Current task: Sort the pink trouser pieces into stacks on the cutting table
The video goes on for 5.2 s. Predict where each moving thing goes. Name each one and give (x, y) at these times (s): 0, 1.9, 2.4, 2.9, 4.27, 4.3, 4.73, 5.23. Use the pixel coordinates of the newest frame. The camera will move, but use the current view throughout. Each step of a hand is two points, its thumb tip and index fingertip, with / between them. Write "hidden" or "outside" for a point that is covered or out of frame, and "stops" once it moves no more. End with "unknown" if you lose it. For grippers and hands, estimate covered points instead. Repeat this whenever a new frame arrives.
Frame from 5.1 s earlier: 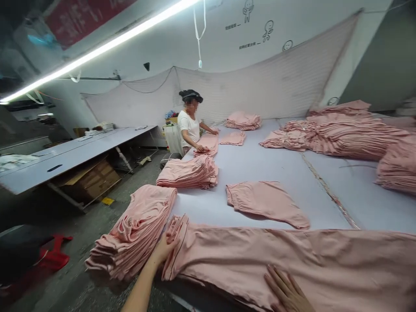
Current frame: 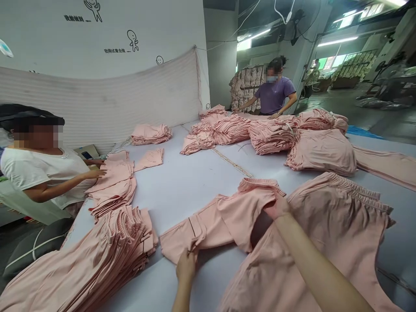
pink trousers with dark cuff piping: (224, 220) (311, 289) (341, 311) (285, 254) (306, 268) (307, 268) (311, 272) (320, 280)

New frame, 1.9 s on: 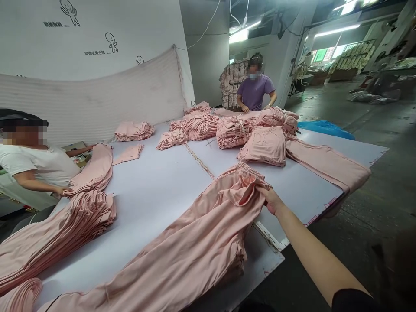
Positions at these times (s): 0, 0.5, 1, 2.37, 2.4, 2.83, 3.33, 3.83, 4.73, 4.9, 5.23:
pink trousers with dark cuff piping: (188, 238) (195, 247) (204, 225) (199, 229) (199, 229) (197, 230) (198, 234) (191, 243) (209, 228) (200, 243) (193, 250)
right hand: (255, 186)/(255, 183) (225, 232)/(226, 230) unknown

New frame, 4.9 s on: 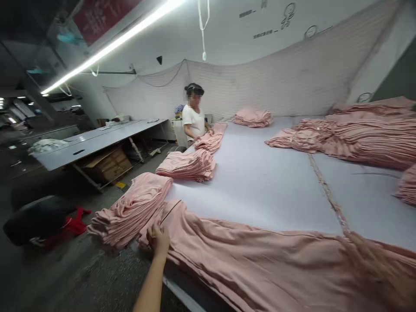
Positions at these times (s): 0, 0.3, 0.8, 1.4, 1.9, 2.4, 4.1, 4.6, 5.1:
pink trousers with dark cuff piping: (280, 269) (274, 269) (279, 273) (276, 273) (296, 280) (293, 278) (257, 249) (251, 258) (269, 271)
left hand: (165, 224)/(162, 221) (166, 232)/(162, 227) (172, 208)/(170, 208) (171, 211)/(169, 211) (175, 232)/(174, 226) (173, 220)/(176, 216) unknown
right hand: (340, 253)/(330, 238) (220, 274)/(217, 271) (205, 252)/(205, 250) (190, 251)/(189, 240) (192, 250)/(192, 245) (176, 221)/(175, 210) outside outside (317, 297)/(310, 296)

